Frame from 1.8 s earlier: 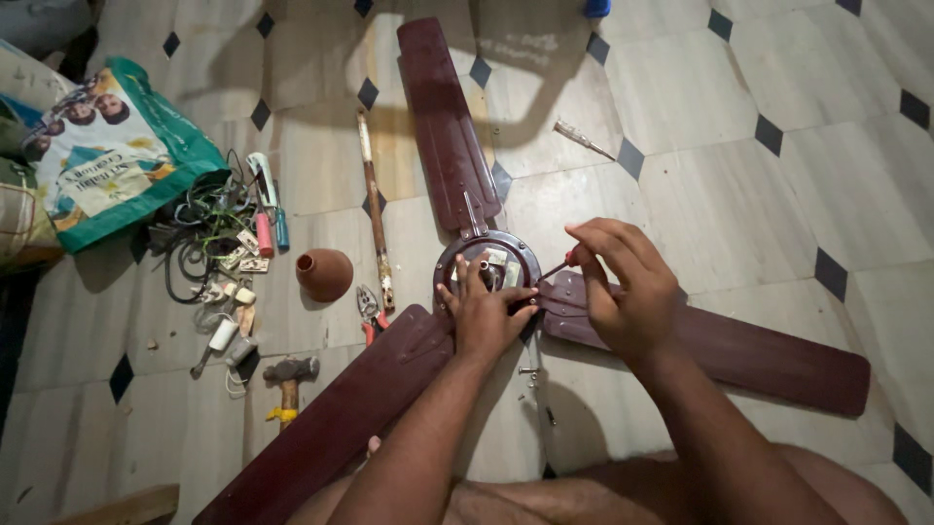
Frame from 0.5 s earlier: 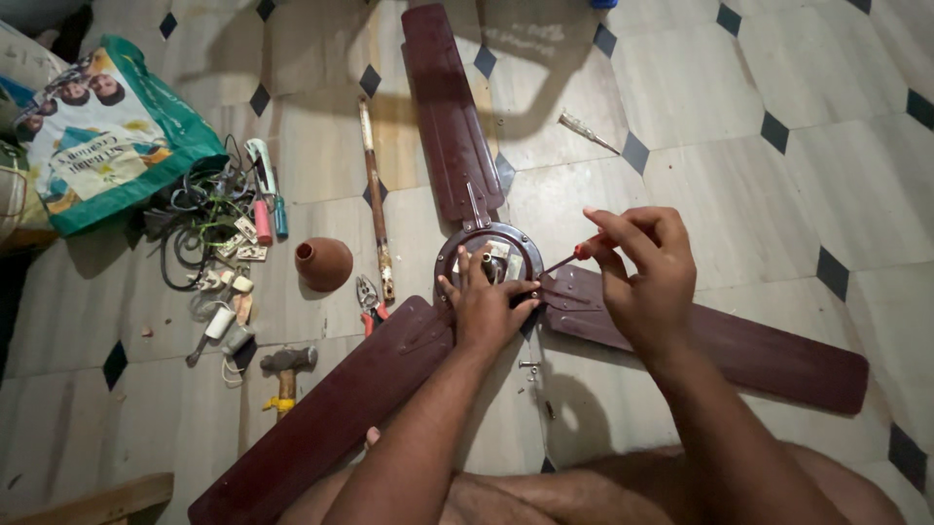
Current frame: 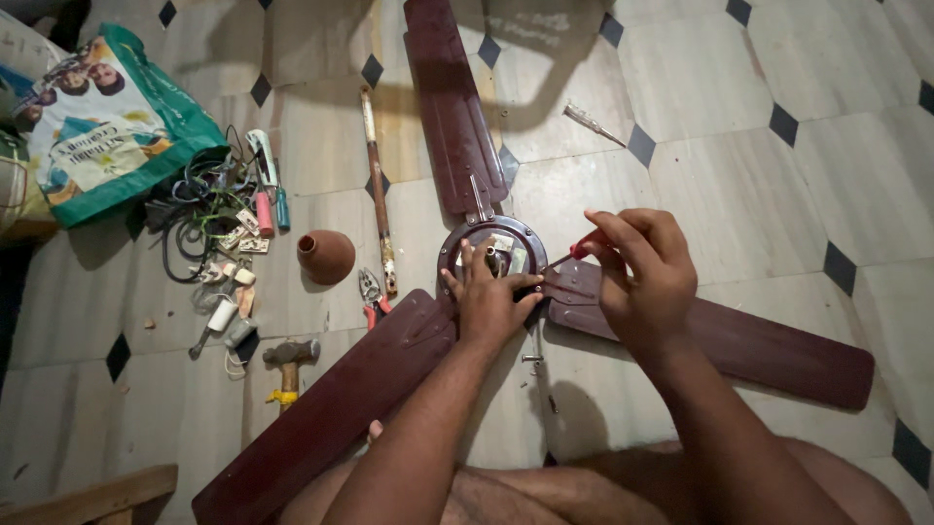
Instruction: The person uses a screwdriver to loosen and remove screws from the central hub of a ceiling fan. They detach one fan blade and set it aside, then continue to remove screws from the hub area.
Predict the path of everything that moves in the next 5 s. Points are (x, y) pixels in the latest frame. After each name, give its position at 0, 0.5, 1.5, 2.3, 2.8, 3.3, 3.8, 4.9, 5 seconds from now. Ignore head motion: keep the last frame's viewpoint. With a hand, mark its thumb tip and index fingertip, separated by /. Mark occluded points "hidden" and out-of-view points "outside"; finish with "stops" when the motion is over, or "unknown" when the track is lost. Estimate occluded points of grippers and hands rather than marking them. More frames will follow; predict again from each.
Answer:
right hand: (591, 237)/(590, 212) (598, 249)/(588, 224) (582, 251)/(579, 227) (588, 245)/(590, 222) (574, 248)/(576, 230) (612, 256)/(597, 218) (586, 254)/(581, 223) (589, 248)/(582, 221) (580, 252)/(585, 226)

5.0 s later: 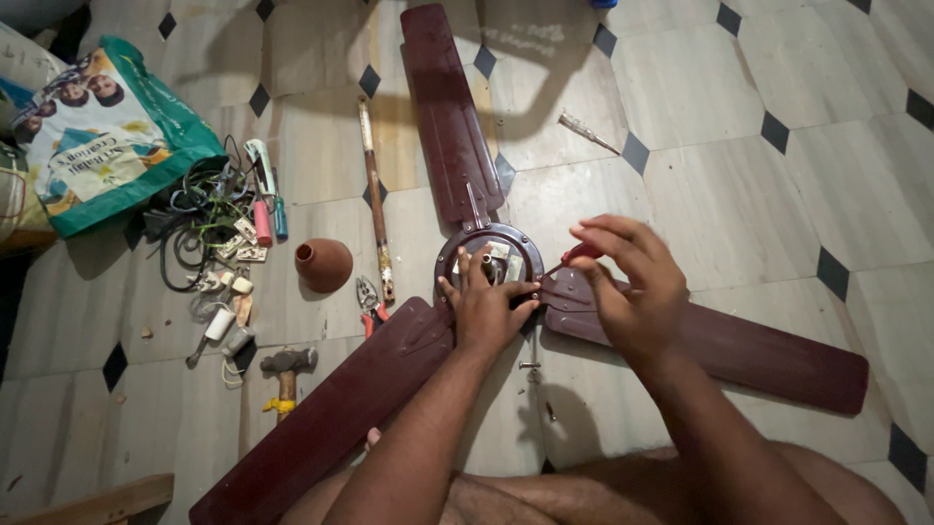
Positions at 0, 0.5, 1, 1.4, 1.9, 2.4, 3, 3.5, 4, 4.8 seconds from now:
red-handled screwdriver: (572, 257) (573, 261) (573, 258) (570, 259) (568, 262) (575, 263) (579, 258) (580, 260) (586, 270) (586, 270)
right hand: (577, 258)/(581, 233) (568, 263)/(565, 245) (582, 254)/(577, 228) (585, 264)/(580, 227) (570, 271)/(563, 231) (571, 262)/(576, 234) (604, 254)/(583, 219) (566, 260)/(584, 229) (589, 267)/(600, 249) (576, 277)/(603, 263)

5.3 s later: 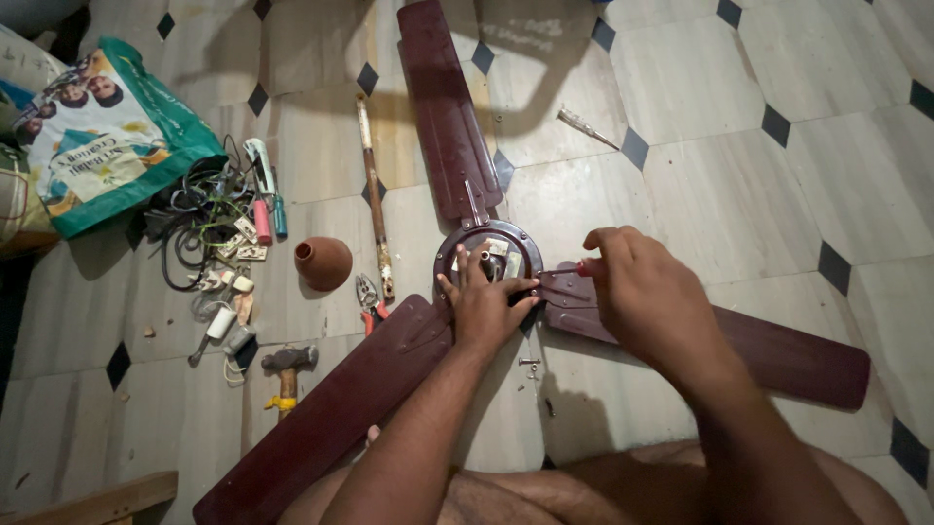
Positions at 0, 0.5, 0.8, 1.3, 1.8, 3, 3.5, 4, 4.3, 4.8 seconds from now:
right hand: (583, 263)/(591, 241) (596, 289)/(580, 264) (590, 275)/(598, 268) (591, 285)/(581, 268) (592, 285)/(577, 269) (588, 275)/(587, 254) (596, 281)/(588, 264) (585, 279)/(585, 268) (577, 263)/(588, 259) (592, 259)/(598, 248)

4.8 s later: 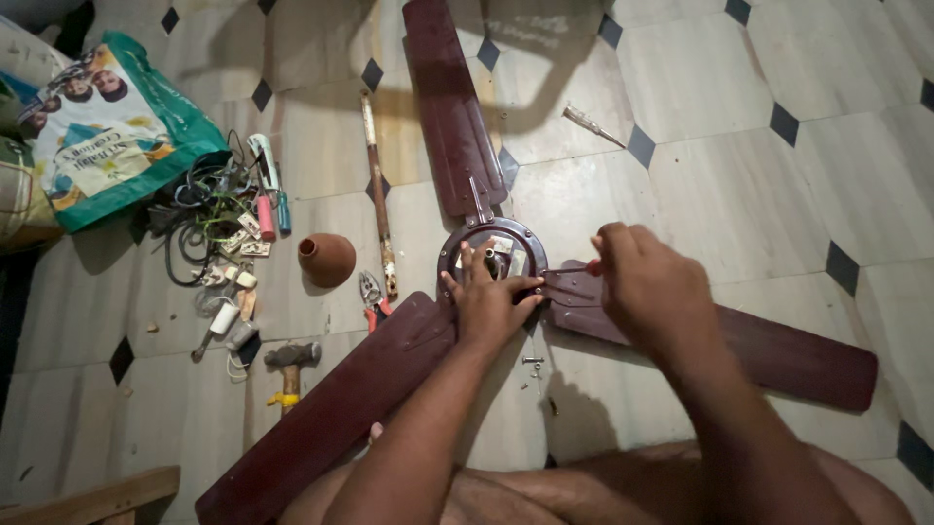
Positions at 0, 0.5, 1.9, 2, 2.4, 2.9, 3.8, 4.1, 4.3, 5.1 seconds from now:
right hand: (599, 256)/(605, 245) (597, 256)/(608, 245) (590, 261)/(602, 242) (590, 268)/(588, 246) (589, 267)/(604, 263) (589, 252)/(596, 246) (597, 273)/(607, 268) (593, 282)/(581, 265) (607, 275)/(601, 260) (606, 275)/(615, 268)

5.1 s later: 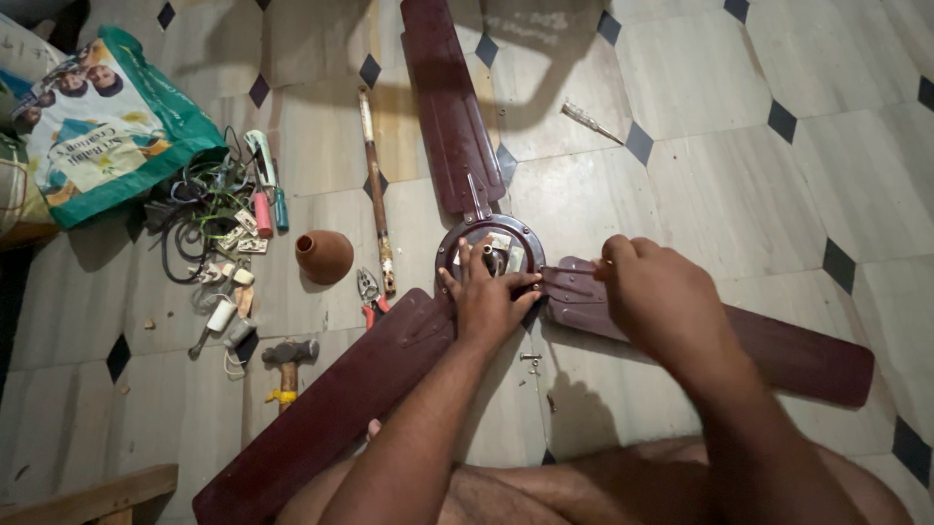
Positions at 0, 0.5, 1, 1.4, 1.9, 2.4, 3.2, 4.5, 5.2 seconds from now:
red-handled screwdriver: (593, 271) (628, 269) (644, 287) (591, 353) (581, 398) (584, 401) (570, 373) stops
left hand: (541, 300)/(535, 283) (534, 307)/(529, 276) (524, 294)/(507, 269) (528, 360)/(509, 333) (539, 394)/(521, 359) (549, 379)/(524, 348) (545, 326)/(537, 292) (549, 322)/(536, 297) (547, 322)/(533, 300)
right hand: (607, 273)/(616, 266) (657, 259)/(662, 246) (668, 301)/(649, 283) (601, 360)/(596, 346) (610, 398)/(592, 384) (591, 388)/(582, 363) (547, 287)/(555, 279) (549, 285)/(558, 269) (558, 279)/(556, 272)

